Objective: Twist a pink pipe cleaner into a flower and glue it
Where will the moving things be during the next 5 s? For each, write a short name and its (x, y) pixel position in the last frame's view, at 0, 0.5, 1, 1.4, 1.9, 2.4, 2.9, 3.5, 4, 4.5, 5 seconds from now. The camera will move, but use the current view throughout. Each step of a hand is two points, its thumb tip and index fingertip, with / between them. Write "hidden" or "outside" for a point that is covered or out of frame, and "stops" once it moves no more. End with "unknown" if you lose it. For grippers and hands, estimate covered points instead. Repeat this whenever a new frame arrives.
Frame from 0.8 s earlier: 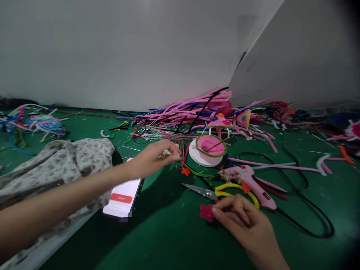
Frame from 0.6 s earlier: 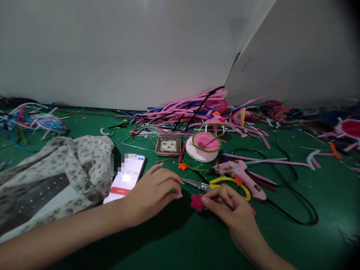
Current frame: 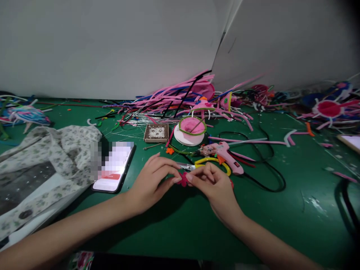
left hand: (176, 178)/(179, 179) (181, 182)/(184, 181) (181, 182)/(181, 178) (182, 180)/(181, 172) (170, 163)/(169, 163) (164, 161)/(165, 158) (170, 168)/(162, 162) (163, 160)/(161, 160) (161, 161)/(158, 161) (161, 164)/(158, 161) (162, 166)/(157, 163)

